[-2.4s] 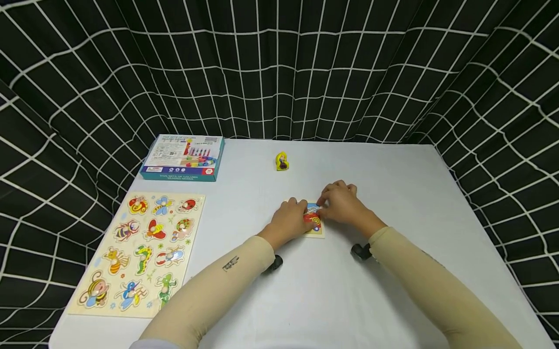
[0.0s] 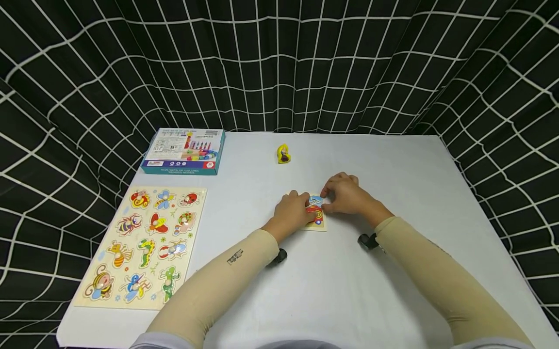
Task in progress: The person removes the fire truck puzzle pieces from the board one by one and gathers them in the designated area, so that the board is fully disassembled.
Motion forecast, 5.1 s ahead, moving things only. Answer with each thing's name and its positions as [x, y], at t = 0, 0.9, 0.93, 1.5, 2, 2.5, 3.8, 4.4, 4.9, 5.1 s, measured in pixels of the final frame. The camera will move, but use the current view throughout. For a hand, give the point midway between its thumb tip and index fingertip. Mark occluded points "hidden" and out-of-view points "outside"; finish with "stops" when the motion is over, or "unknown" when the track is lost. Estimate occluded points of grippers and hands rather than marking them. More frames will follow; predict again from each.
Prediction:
puzzle piece with blue sky and ladder: [320, 202] [387, 200] stops
puzzle piece with sky and green tabs: [311, 201] [311, 201] [311, 201] [311, 201] [304, 200] [354, 197] [365, 199] stops
puzzle piece with green tree: hidden hidden hidden [297, 200] [297, 200] [297, 200] [293, 200] [296, 198] [342, 198] [342, 200]
left hand: [317, 212] [317, 211] [317, 211] [305, 207] [304, 209] [304, 208] [297, 214] stops
right hand: [329, 204] [395, 201] [394, 200] [321, 202] [319, 200] [370, 198] [304, 197] [312, 196] [353, 195] [353, 196]

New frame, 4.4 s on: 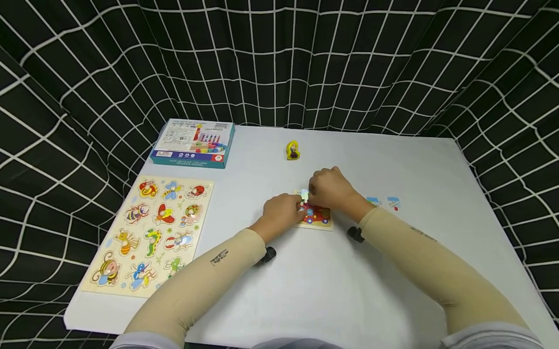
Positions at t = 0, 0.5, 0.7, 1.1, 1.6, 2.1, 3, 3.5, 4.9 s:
puzzle piece with green tree: [305, 196] [352, 198] [352, 200] hidden hidden hidden [354, 198] stops
red puzzle piece with yellow hose reel: [325, 211] [325, 211] [325, 211] [325, 211] [325, 213] [330, 210] [398, 219] stops
red cross-shaped puzzle piece: [314, 210] [314, 210] [314, 210] [314, 210] [314, 210] [314, 210] [314, 210] [314, 210] [379, 223]
left hand: [306, 214] [307, 214] [310, 212] [321, 215] [321, 216] [322, 217] [320, 215] [312, 213] [309, 213]
right hand: [321, 195] [363, 196] [364, 196] [337, 210] [334, 215] [344, 213] [401, 217] [331, 209] [388, 221]

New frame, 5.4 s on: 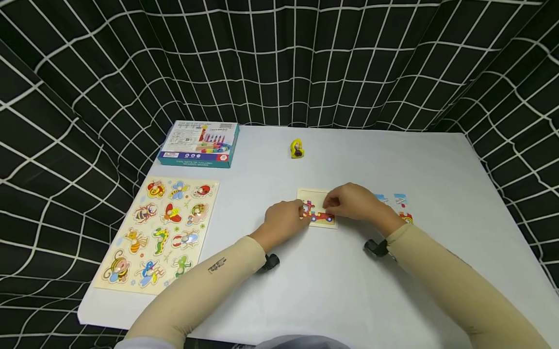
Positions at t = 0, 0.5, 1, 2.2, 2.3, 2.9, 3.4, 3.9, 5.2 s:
puzzle piece with truck windshield: [307, 207] [307, 208] [341, 201] hidden hidden hidden [361, 218] stops
puzzle piece with truck rear wheel: [329, 218] [329, 218] [329, 218] [329, 218] [329, 218] [330, 217] [408, 237] [411, 240] hidden
puzzle piece with truck front wheel: [317, 217] [317, 217] [317, 217] [317, 217] [317, 217] [317, 217] [317, 217] [317, 217] [348, 221]
left hand: [310, 220] [310, 219] [311, 220] [322, 220] [322, 221] [322, 221] [323, 219] [322, 218] [309, 217]
right hand: [334, 212] [322, 209] [355, 205] [339, 222] [339, 223] [342, 221] [418, 241] [412, 237] [366, 225]

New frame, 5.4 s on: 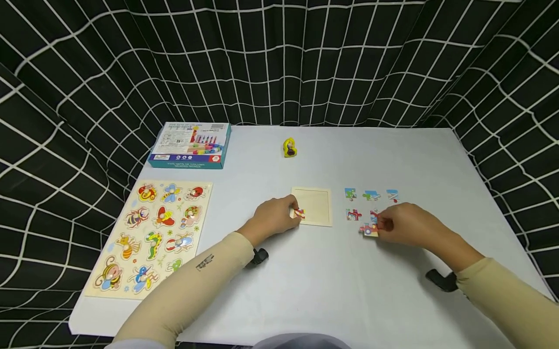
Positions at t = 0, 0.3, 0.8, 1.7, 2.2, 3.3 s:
puzzle piece with truck front wheel: [369, 230] [382, 240] [377, 241] hidden hidden hidden
puzzle piece with truck front bumper: [299, 213] [299, 213] [299, 213] [305, 223] [307, 224] [359, 241]
right hand: [389, 232] [400, 241] [335, 221] [323, 216] [321, 224] [372, 241]

